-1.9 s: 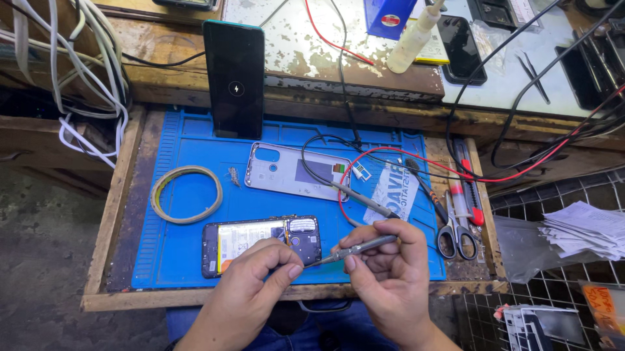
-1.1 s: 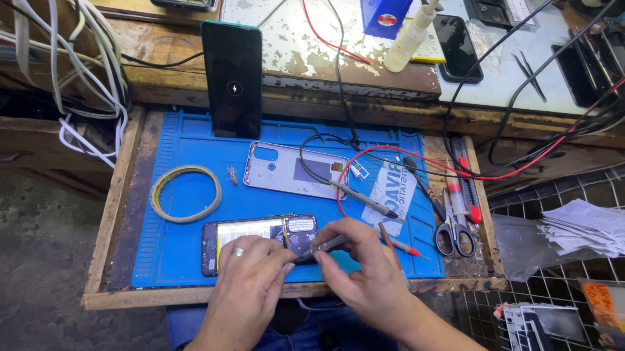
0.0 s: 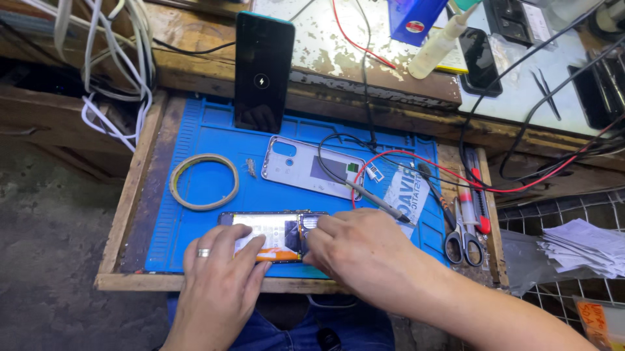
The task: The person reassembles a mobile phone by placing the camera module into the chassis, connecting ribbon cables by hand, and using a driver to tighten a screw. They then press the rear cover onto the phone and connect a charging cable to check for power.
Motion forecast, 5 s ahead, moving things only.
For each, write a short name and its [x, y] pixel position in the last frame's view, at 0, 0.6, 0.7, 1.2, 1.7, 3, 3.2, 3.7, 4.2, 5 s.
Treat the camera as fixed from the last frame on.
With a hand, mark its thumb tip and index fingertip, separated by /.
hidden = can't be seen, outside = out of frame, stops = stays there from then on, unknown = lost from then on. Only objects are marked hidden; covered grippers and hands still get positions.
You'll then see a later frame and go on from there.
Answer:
silver precision hand tool: hidden hidden hidden hidden hidden [432, 217] [427, 219] [421, 228] [403, 242] [392, 267]
left hand: [266, 272]/[261, 242] [266, 272]/[259, 242] [265, 272]/[258, 242] [266, 272]/[259, 241] [265, 271]/[258, 242] [289, 153]/[286, 151] [292, 155]/[289, 157] [298, 154]/[290, 155] [312, 256]/[310, 249] [318, 286]/[315, 266]
right hand: [308, 261]/[319, 253] [304, 260]/[324, 251] [309, 265]/[316, 248] [323, 262]/[329, 253] [310, 266]/[317, 256] [437, 225]/[440, 214] [434, 226]/[436, 216] [425, 237]/[427, 229] [409, 251]/[426, 229] [394, 277]/[420, 241]

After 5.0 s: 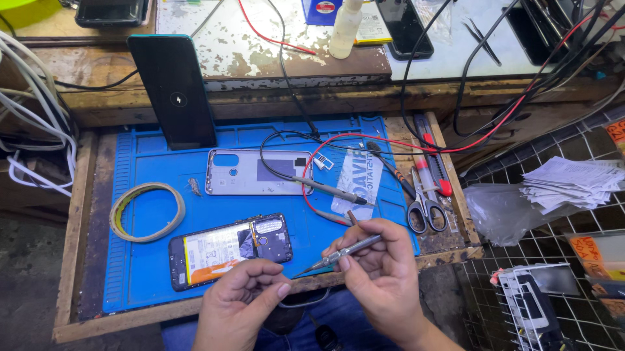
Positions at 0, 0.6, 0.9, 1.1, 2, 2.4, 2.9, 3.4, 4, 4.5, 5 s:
silver precision hand tool: [339, 254] [333, 263] [334, 264] [333, 265] [315, 252] [305, 255] hidden hidden hidden hidden hidden
left hand: [284, 289]/[279, 269] [282, 290]/[280, 273] [283, 289]/[281, 273] [284, 289]/[281, 273] [282, 275]/[286, 252] [276, 281]/[283, 250] [276, 279]/[280, 252] [277, 295]/[268, 261] [279, 299]/[271, 260] [279, 298]/[273, 261] [275, 293]/[273, 257]
right hand: [344, 264]/[361, 223] [336, 275]/[356, 232] [338, 276]/[357, 233] [337, 275]/[355, 234] [312, 263]/[312, 239] [308, 263]/[306, 244] [305, 273]/[296, 261] [274, 268]/[295, 257] [278, 268]/[290, 258] [286, 262]/[293, 254] [283, 261]/[284, 255]

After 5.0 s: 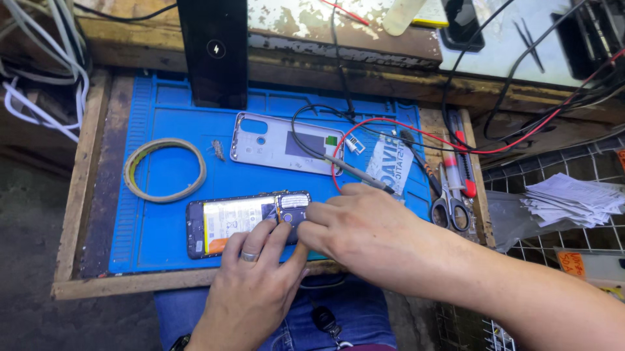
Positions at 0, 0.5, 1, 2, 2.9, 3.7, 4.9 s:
opened black smartphone with exposed battery: [250, 224] [250, 225] [256, 223] [263, 244] [258, 244] outside [122, 335]
left hand: [301, 274]/[304, 238] [304, 275]/[305, 240] [255, 256]/[247, 187] [245, 266]/[263, 222] [256, 268]/[269, 231] outside/[153, 319] outside/[133, 303]
right hand: [324, 245]/[326, 239] [349, 240]/[346, 233] [377, 236]/[379, 221] [315, 248]/[300, 230] [308, 250]/[297, 231] [205, 274]/[188, 275] outside

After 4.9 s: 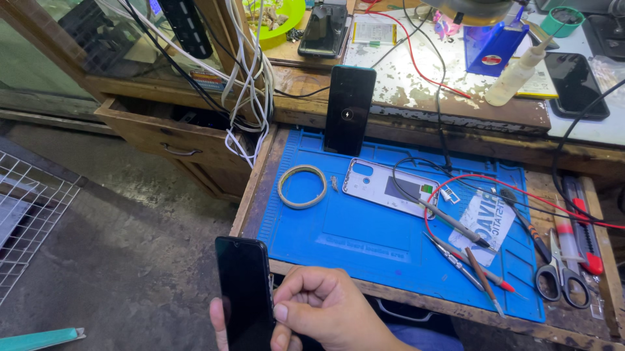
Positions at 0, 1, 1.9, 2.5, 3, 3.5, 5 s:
opened black smartphone with exposed battery: [246, 302] [262, 305] [270, 312] [291, 322] [309, 318] [320, 321] [316, 308]
left hand: [231, 308]/[259, 280] [234, 303]/[275, 273] [241, 311]/[285, 282] [264, 314]/[291, 300] [301, 329]/[292, 273] [321, 330]/[306, 267] [327, 308]/[308, 267]
right hand: [279, 311]/[279, 308] [294, 303]/[293, 292] [300, 295]/[295, 289] [319, 314]/[295, 255] [321, 310]/[303, 256] [330, 308]/[311, 253] [332, 319]/[337, 319]

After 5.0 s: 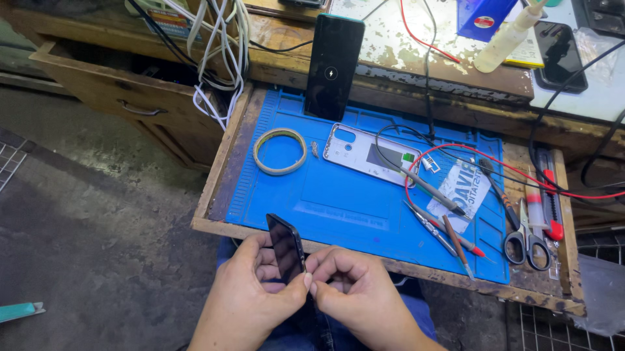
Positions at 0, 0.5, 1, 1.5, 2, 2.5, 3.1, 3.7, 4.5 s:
opened black smartphone with exposed battery: [295, 278] [294, 280] [295, 280] [295, 279] [290, 280] [291, 281] [287, 299] [282, 301] [286, 290]
left hand: [307, 278]/[287, 236] [310, 276]/[286, 235] [310, 279]/[285, 237] [307, 280]/[287, 240] [300, 281]/[278, 251] [300, 283]/[271, 256] [300, 295]/[292, 266] [289, 295]/[277, 269] [286, 285]/[255, 265]
right hand: [312, 289]/[317, 289] [310, 285]/[316, 287] [312, 289]/[317, 289] [314, 285]/[315, 284] [320, 286]/[320, 285] [323, 287]/[322, 285] [303, 278]/[289, 227] [305, 268]/[289, 226] [320, 279]/[313, 261]

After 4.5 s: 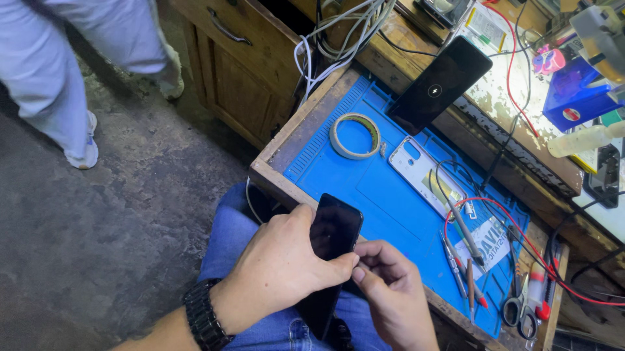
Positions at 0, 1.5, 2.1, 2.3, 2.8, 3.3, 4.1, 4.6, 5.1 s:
opened black smartphone with exposed battery: [328, 265] [203, 250] [188, 251] [193, 247] [193, 249] [177, 247] [201, 243] [264, 255] [283, 251]
white charging cable: [249, 203] [272, 234] [272, 231] [278, 232] [276, 239] [277, 234] [259, 223] [270, 261] [282, 304]
left hand: [352, 261]/[313, 230] [179, 239]/[155, 225] [143, 237]/[169, 233] [144, 231]/[167, 227] [143, 232]/[168, 229] [138, 237]/[122, 222] [187, 232]/[142, 199] [271, 253]/[239, 191] [304, 247]/[274, 178]
right hand: [357, 269]/[352, 250] [304, 258]/[300, 246] [282, 270]/[268, 248] [264, 278]/[257, 263] [259, 286]/[256, 273] [255, 277]/[255, 270] [255, 271]/[247, 247] [275, 261]/[261, 229] [297, 251]/[276, 222]

